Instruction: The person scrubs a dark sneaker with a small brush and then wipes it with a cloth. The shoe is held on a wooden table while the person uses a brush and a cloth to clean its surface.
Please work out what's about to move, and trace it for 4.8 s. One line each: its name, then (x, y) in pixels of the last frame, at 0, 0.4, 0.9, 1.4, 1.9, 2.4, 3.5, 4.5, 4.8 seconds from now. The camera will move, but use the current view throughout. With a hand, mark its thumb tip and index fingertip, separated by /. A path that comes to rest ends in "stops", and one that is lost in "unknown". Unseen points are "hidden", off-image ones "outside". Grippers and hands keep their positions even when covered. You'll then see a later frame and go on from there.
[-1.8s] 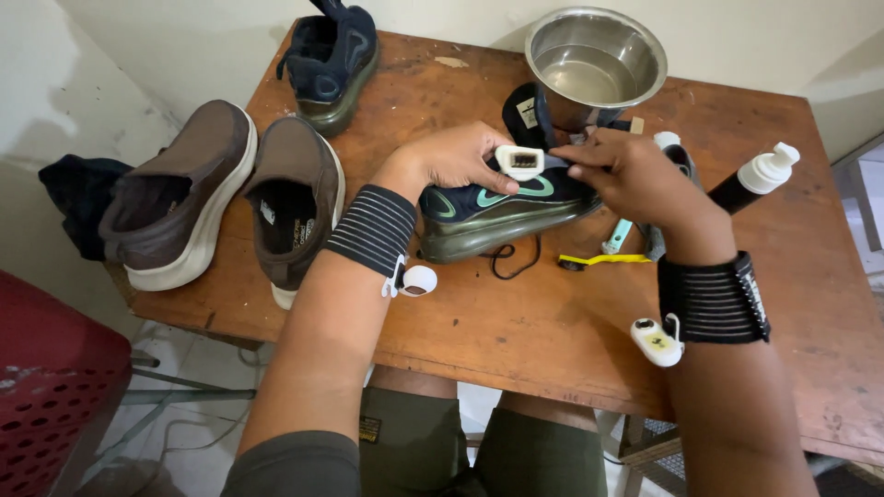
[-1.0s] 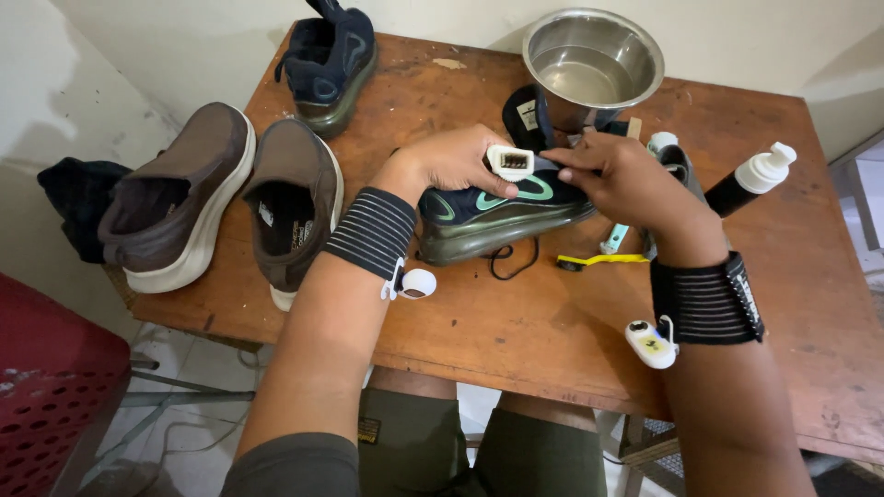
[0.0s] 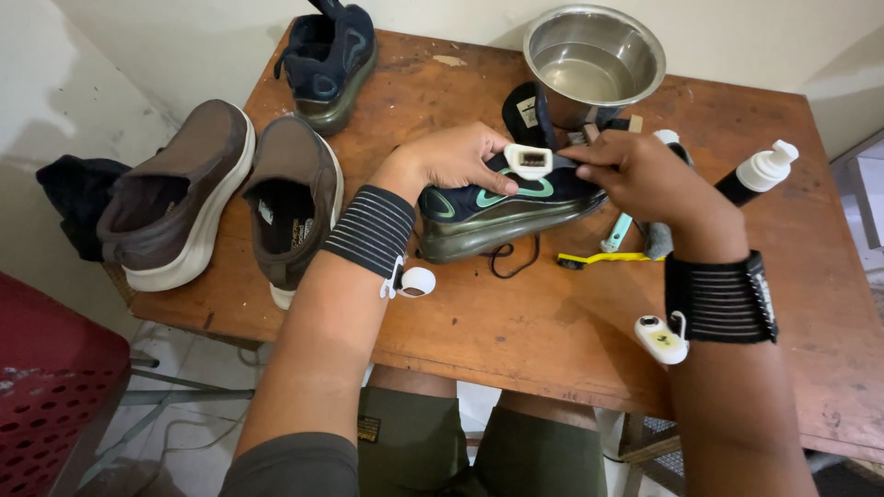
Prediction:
small white-headed brush with dark handle: (544, 162) (583, 167) (568, 178) (572, 172) (533, 159) (546, 164) (556, 169) (540, 165) (542, 168)
left hand: (517, 193)/(522, 179) (524, 159)/(507, 181) (519, 145)/(520, 169) (498, 174)/(463, 177) (498, 178)/(505, 178) (493, 179)/(506, 178) (492, 177)/(506, 180) (498, 181)/(484, 187) (499, 184)/(489, 192)
right hand: (582, 171)/(557, 152) (623, 172)/(594, 153) (610, 176)/(580, 169) (613, 170)/(583, 161) (565, 172)/(548, 148) (580, 179)/(562, 157) (595, 177)/(575, 157) (578, 175)/(564, 156) (578, 177)/(563, 160)

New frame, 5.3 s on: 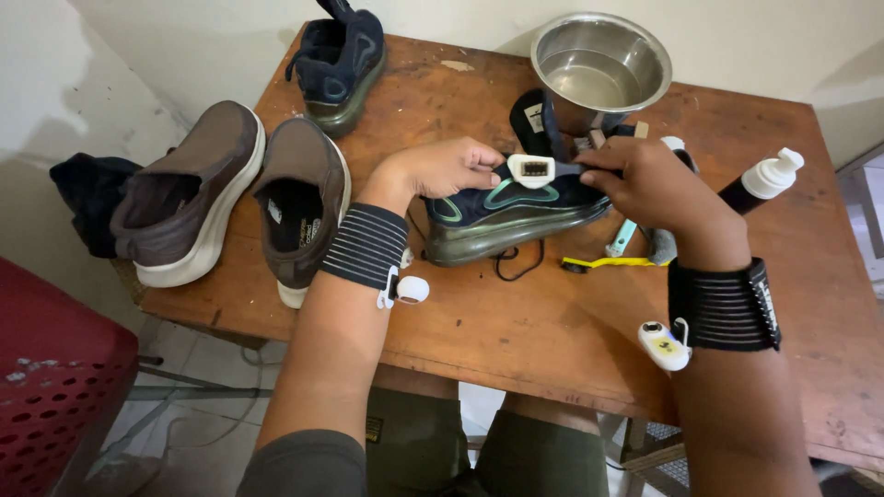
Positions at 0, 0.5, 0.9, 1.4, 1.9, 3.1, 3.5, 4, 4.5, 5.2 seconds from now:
small white-headed brush with dark handle: (548, 170) (569, 179) (555, 189) (571, 183) (561, 172) (507, 190) (512, 183) (531, 170) (543, 165) (543, 164)
left hand: (501, 182)/(510, 186) (502, 184)/(511, 189) (503, 176)/(512, 187) (497, 167)/(506, 180) (493, 166)/(485, 180) (510, 138)/(518, 185) (494, 138)/(522, 174) (496, 132)/(517, 179) (500, 134)/(504, 167) (497, 133)/(512, 164)
right hand: (587, 176)/(571, 162) (609, 184)/(594, 173) (597, 190)/(575, 181) (614, 184)/(595, 172) (596, 182)/(582, 163) (544, 198)/(530, 184) (549, 197)/(536, 184) (567, 183)/(553, 169) (577, 179)/(568, 162) (581, 176)/(567, 163)

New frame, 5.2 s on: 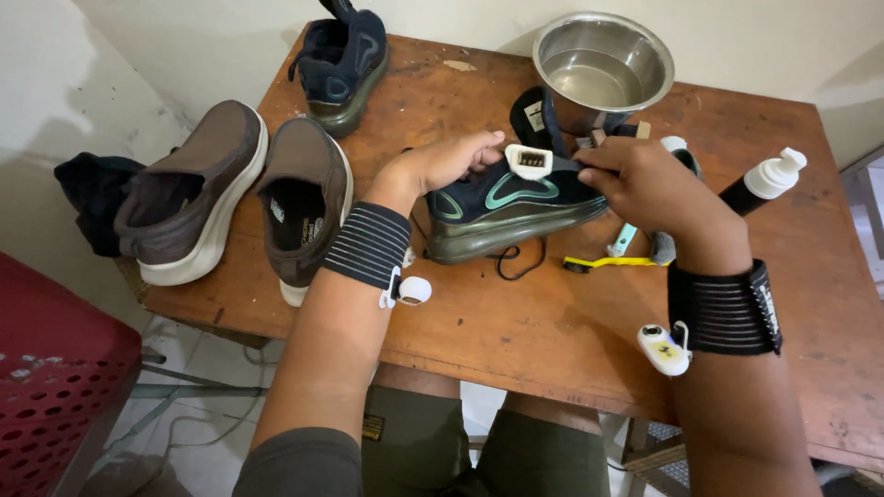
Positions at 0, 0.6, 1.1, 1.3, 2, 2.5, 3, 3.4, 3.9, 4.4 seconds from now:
small white-headed brush with dark handle: (546, 163) (554, 170) (537, 184) (541, 184) (540, 176) (536, 165) (538, 167) (532, 176) (519, 188) (514, 191)
left hand: (500, 132)/(514, 163) (517, 129)/(528, 176) (517, 141)/(535, 182) (516, 146)/(516, 168) (502, 136)/(493, 186) (498, 113)/(509, 177) (497, 118)/(504, 168) (500, 116)/(517, 173) (500, 115)/(504, 166) (503, 118)/(507, 165)
right hand: (584, 175)/(570, 162) (588, 181)/(576, 163) (574, 190)/(561, 177) (578, 190)/(564, 175) (573, 184)/(560, 166) (573, 175)/(563, 157) (576, 176)/(564, 160) (570, 186)/(555, 168) (556, 193)/(541, 177) (549, 197)/(536, 185)

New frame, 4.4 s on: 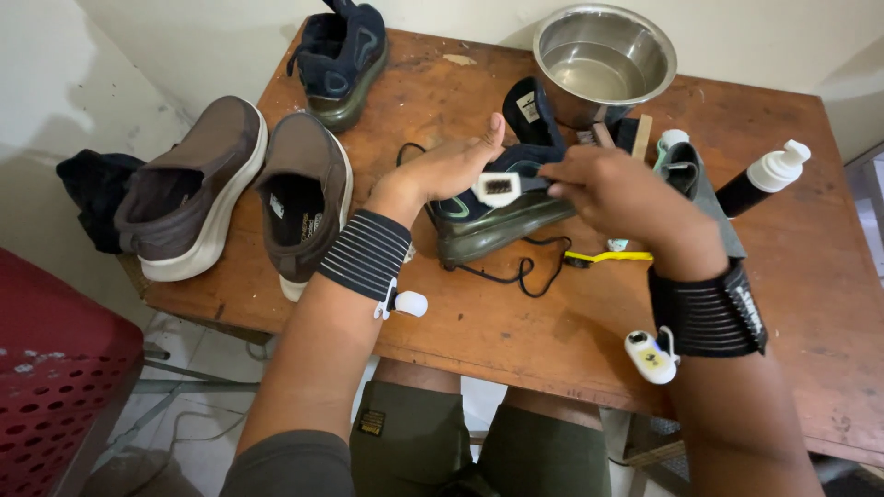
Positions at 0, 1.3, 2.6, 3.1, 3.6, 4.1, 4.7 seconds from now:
small white-headed brush with dark handle: (514, 186) (513, 184) (625, 171) (612, 179) (595, 177) (603, 165) (534, 179)
left hand: (501, 112)/(507, 160) (504, 113)/(500, 165) (503, 121)/(499, 183) (502, 119)/(488, 187) (505, 122)/(465, 163) (506, 124)/(465, 165) (500, 115)/(502, 154)
right hand: (549, 192)/(536, 179) (548, 191)/(536, 173) (669, 171)/(646, 165) (651, 176)/(627, 169) (637, 175)/(618, 165) (643, 169)/(628, 159) (573, 179)/(554, 171)

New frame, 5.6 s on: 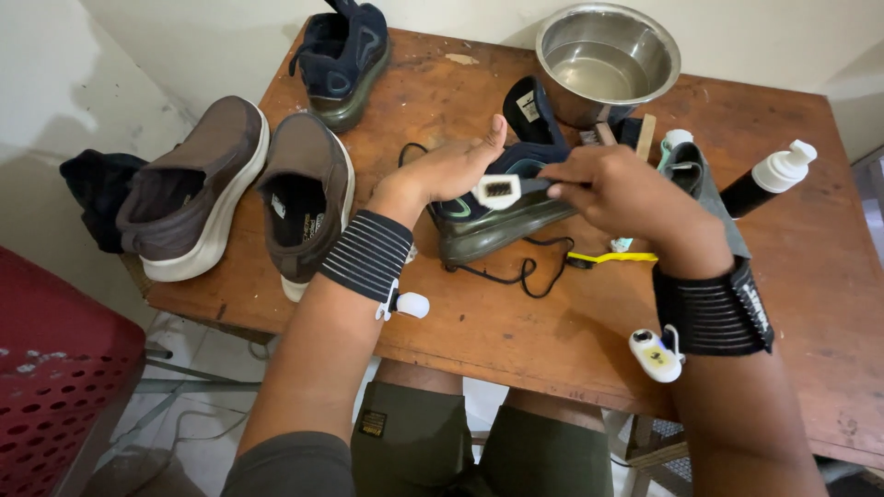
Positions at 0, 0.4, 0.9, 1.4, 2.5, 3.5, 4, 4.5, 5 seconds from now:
small white-headed brush with dark handle: (514, 188) (504, 199) (518, 184) (531, 169) (531, 202) (603, 166) (591, 165) (565, 157) (604, 166)
left hand: (505, 112)/(500, 169) (504, 110)/(503, 163) (505, 112)/(506, 164) (505, 120)/(471, 173) (506, 121)/(466, 166) (502, 200)/(492, 192) (500, 200)/(496, 193) (502, 201)/(491, 191) (503, 202)/(500, 196)
right hand: (550, 192)/(538, 176) (544, 203)/(531, 187) (554, 193)/(544, 177) (571, 175)/(556, 166) (575, 195)/(555, 186) (651, 163)/(627, 151) (635, 170)/(613, 155) (606, 164)/(591, 156) (651, 169)/(625, 159)

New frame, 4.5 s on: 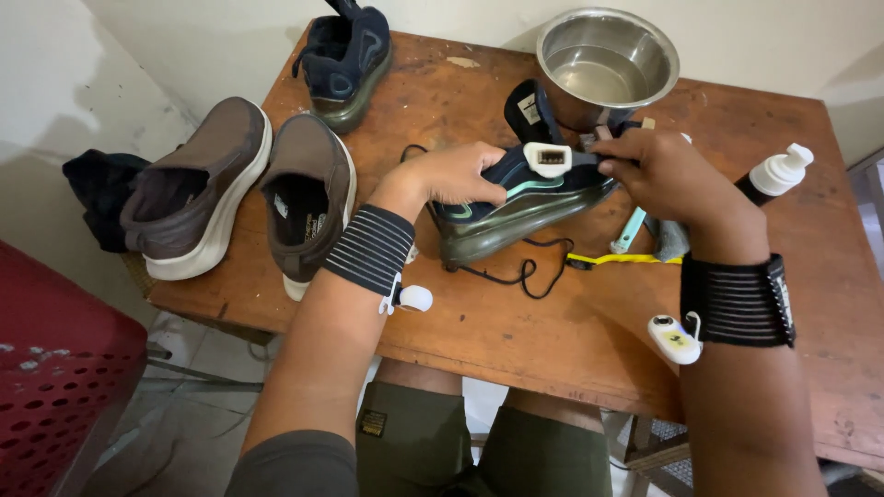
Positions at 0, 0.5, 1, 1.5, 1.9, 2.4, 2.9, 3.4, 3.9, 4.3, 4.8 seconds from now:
dark navy sneaker with teal accents: (518, 197) (518, 198) (518, 198) (517, 198) (519, 199) (516, 195) (489, 167) (499, 164) stops
small white-headed brush with dark handle: (565, 159) (604, 168) (614, 175) (639, 168) (593, 185) (628, 152) (589, 158) (523, 180) (524, 178) (533, 174) (534, 173)
left hand: (503, 201)/(492, 192) (504, 202)/(501, 196) (504, 202)/(501, 197) (505, 203)/(505, 198) (503, 205)/(500, 199) (521, 169)/(478, 175) (484, 135)/(457, 156) (503, 141)/(508, 153) (515, 140)/(513, 150) stops
right hand: (606, 166)/(591, 157) (651, 170)/(624, 161) (661, 173)/(636, 163) (685, 168)/(668, 164) (633, 178)/(615, 169) (674, 157)/(656, 151) (636, 162)/(604, 145) (555, 186)/(540, 169) (556, 179)/(541, 161) (561, 174)/(545, 158) (564, 175)/(550, 159)

